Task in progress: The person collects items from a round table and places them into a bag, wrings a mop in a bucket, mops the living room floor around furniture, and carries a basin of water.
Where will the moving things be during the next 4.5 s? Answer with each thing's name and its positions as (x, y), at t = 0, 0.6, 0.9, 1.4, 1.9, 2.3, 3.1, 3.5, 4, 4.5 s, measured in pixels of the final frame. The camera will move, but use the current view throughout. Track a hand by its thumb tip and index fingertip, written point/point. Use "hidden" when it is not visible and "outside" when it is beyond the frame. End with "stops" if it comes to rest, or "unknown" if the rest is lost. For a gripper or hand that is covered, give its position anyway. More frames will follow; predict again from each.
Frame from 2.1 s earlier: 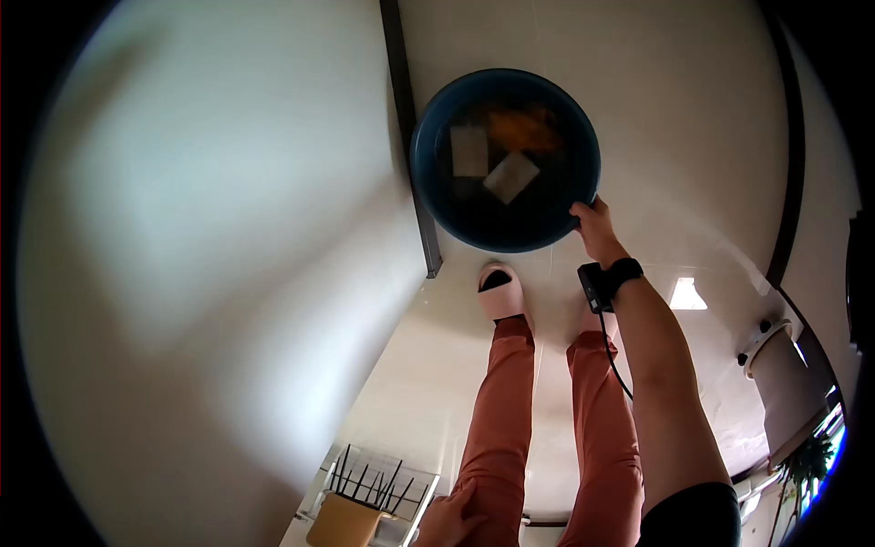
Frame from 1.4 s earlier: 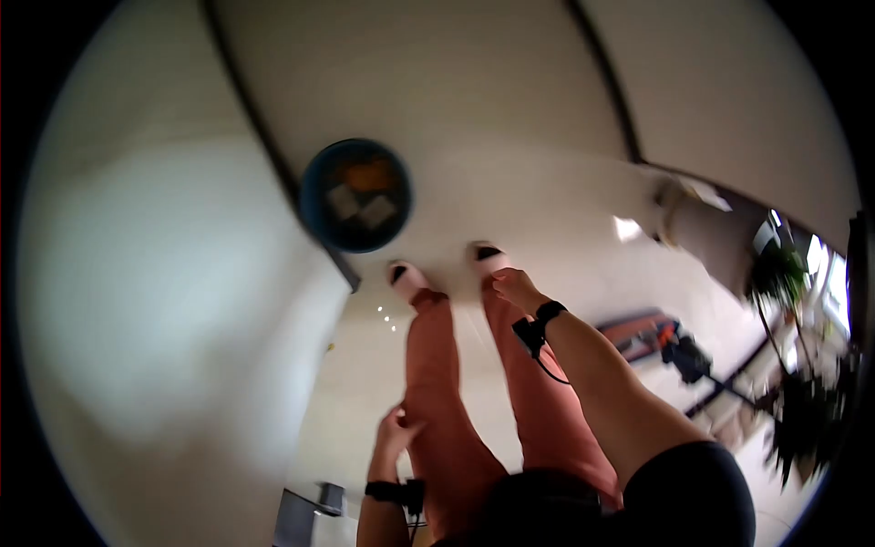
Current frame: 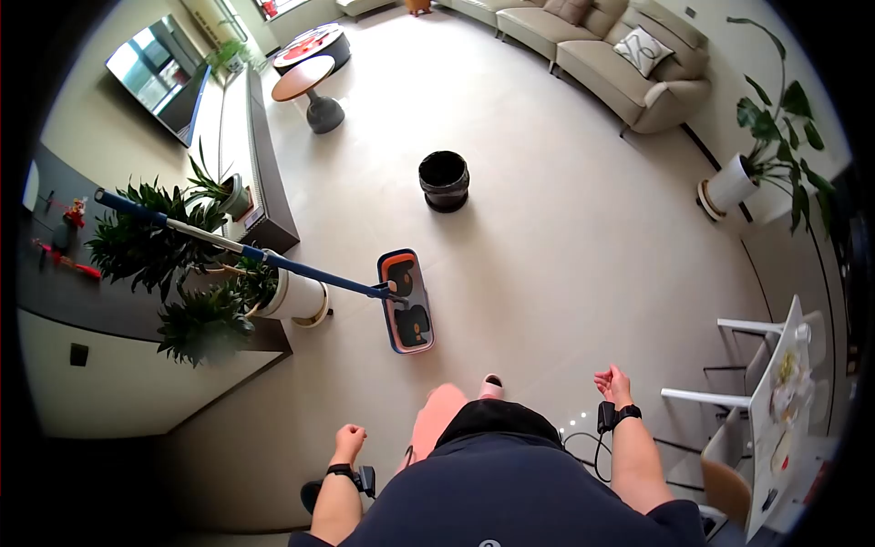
left hand: (360, 427)/(361, 430) (435, 300)/(432, 303) (472, 148)/(470, 154) (496, 143)/(500, 145) (449, 43)/(449, 47) (437, 36)/(438, 38) (359, 8)/(359, 10) (370, 15)/(370, 17) (334, 15)/(334, 17) (325, 18)/(324, 21)
right hand: (611, 361)/(607, 368) (643, 236)/(640, 243) (656, 232)/(654, 240) (602, 66)/(603, 70) (574, 45)/(575, 47) (504, 2)/(505, 2) (464, 4)/(466, 6) outside (335, 5)/(335, 7) (315, 33)/(310, 37)

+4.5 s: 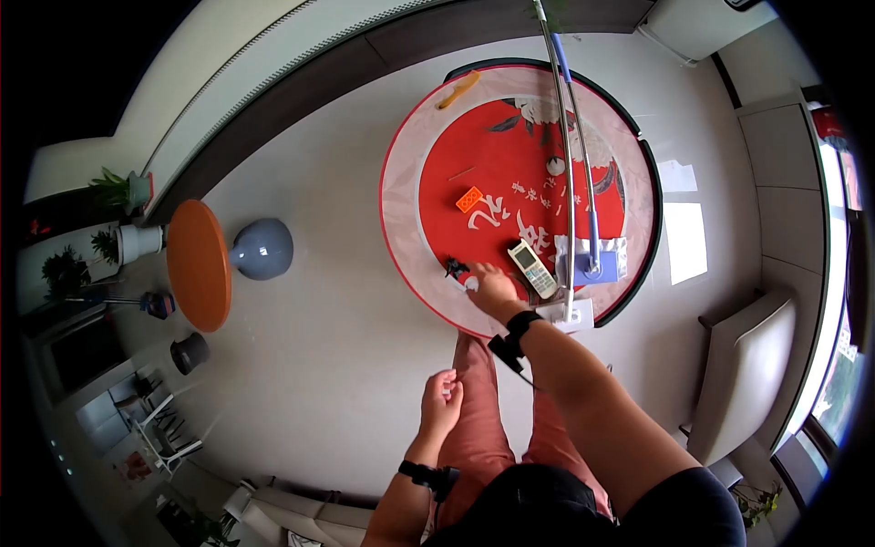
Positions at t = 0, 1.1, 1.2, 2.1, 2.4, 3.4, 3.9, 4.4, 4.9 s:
small black toy: (454, 268) (420, 352) (420, 350) (432, 352) (433, 353) (438, 356) (474, 386) (619, 342) (799, 264)
orange toy block: (469, 200) (470, 190) (480, 191) (478, 150) (478, 135) (491, 194) (653, 347) (766, 427) (841, 354)
yellow comb: (459, 90) (459, 90) (459, 90) (459, 90) (459, 90) (474, 168) (648, 322) (788, 407) hidden
left hand: (458, 381)/(451, 369) (419, 326)/(415, 320) (420, 325)/(414, 321) (432, 328)/(427, 324) (430, 326)/(427, 323) (440, 331)/(436, 329) (504, 378)/(496, 368) (712, 383)/(707, 363) (842, 302)/(842, 283)
right hand: (473, 289)/(471, 262) (464, 206)/(457, 199) (470, 210)/(465, 205) (461, 169)/(459, 166) (467, 140)/(468, 134) (483, 199)/(480, 201) (641, 354)/(638, 353) (768, 426)/(767, 423) (845, 351)/(843, 352)

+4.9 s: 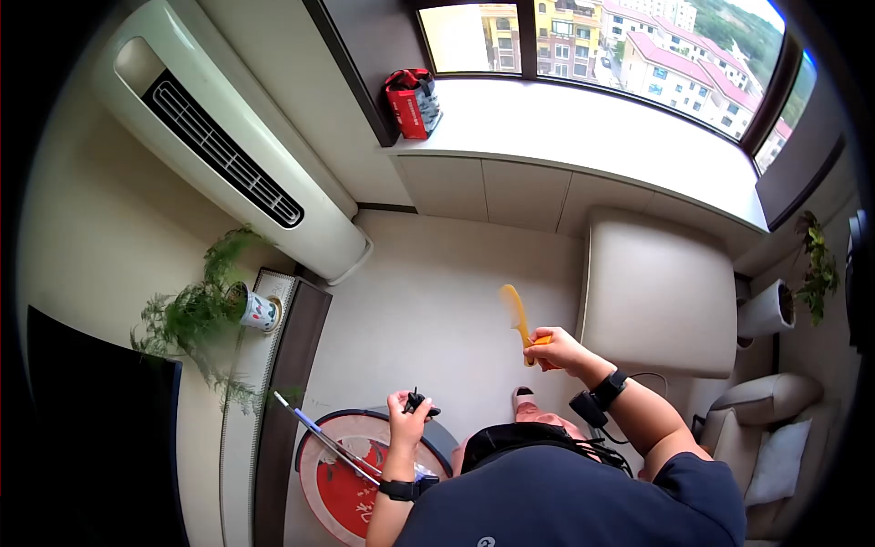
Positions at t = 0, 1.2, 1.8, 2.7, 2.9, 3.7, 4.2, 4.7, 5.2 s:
small black toy: (417, 405) (396, 92) (398, 82) hidden hidden hidden hidden hidden hidden
orange toy block: (541, 341) hidden (411, 91) hidden hidden hidden hidden hidden hidden
yellow comb: (520, 321) (409, 70) (413, 81) hidden hidden hidden hidden hidden hidden
left hand: (427, 398)/(410, 392) (397, 86)/(392, 89) (400, 81)/(396, 80) (384, 86)/(385, 82) (375, 106)/(373, 103) (401, 276)/(396, 280) (505, 396)/(502, 404) (526, 459)/(527, 462) (530, 467)/(530, 469)
right hand: (525, 350)/(530, 348) (403, 75)/(404, 76) (403, 92)/(406, 95) (405, 83)/(407, 87) (395, 73)/(398, 79) (380, 242)/(380, 241) (403, 398)/(404, 398) (419, 469)/(420, 468) (431, 458)/(431, 457)

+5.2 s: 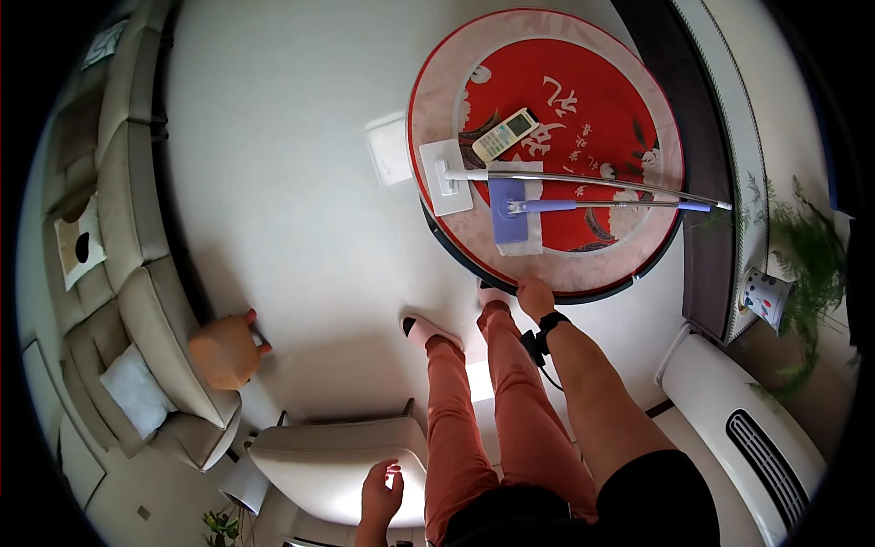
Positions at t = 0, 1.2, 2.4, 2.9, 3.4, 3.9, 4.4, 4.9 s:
white flat mop with steel handle: (581, 179) (604, 206) (666, 101) hidden hidden hidden hidden hidden
purple flat mop: (606, 204) (619, 210) (655, 121) hidden hidden hidden hidden hidden
left hand: (398, 470)/(395, 460) (410, 455)/(406, 442) (207, 347)/(208, 359) (140, 80)/(144, 79) (192, 5)/(190, 9) unknown
right hand: (522, 282)/(521, 280) (534, 213)/(532, 210) (451, 56)/(460, 70) outside unknown

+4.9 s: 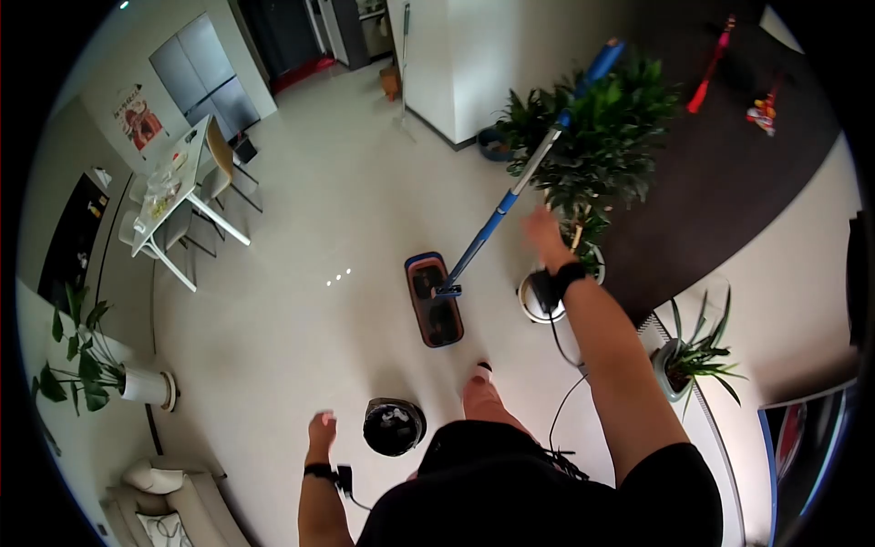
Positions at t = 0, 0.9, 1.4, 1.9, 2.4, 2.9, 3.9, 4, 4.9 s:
blue and steel flat mop: (514, 194) (471, 256) (390, 334) (368, 354) (347, 331) (350, 315) (320, 303) (319, 301) (327, 254)
left hand: (332, 416)/(332, 413) (398, 238)/(399, 240) (411, 297)/(404, 300) (390, 321)/(389, 323) (379, 299)/(377, 302) (384, 291)/(381, 293) (350, 286)/(349, 288) (348, 285)/(348, 287) (362, 257)/(360, 258)
right hand: (521, 214)/(529, 207) (472, 203)/(468, 210) (354, 266)/(354, 274) (326, 318)/(325, 321) (294, 263)/(290, 275) (316, 242)/(307, 246) (263, 236)/(259, 241) (263, 236)/(260, 239) (297, 186)/(300, 188)

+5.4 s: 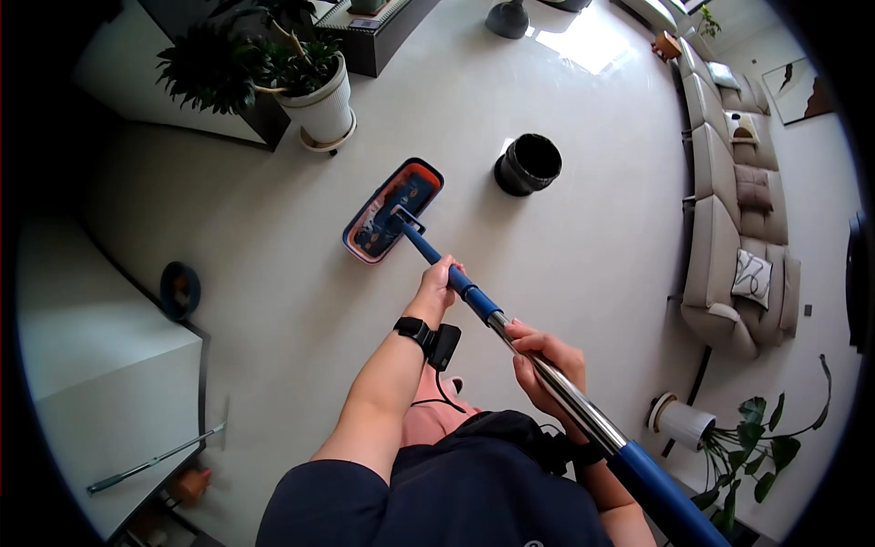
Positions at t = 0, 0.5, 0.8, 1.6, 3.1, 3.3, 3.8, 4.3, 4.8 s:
blue and steel flat mop: (483, 304) (494, 344) (507, 367) (556, 433) (515, 332) (528, 315) (522, 301) (676, 356) (712, 393)
left hand: (453, 253)/(453, 257) (462, 281)/(462, 285) (470, 294)/(469, 297) (498, 343)/(493, 349) (465, 266)/(465, 274) (468, 253)/(469, 258) (445, 239)/(446, 244) (445, 233)/(445, 237) (446, 224)/(447, 229)
right hand: (519, 352)/(521, 343) (533, 410)/(534, 402) (548, 437)/(549, 430) (600, 507)/(608, 509) (584, 428)/(587, 423) (612, 381)/(602, 363) (532, 314)/(536, 328) (756, 362)/(742, 382) (787, 424)/(770, 437)

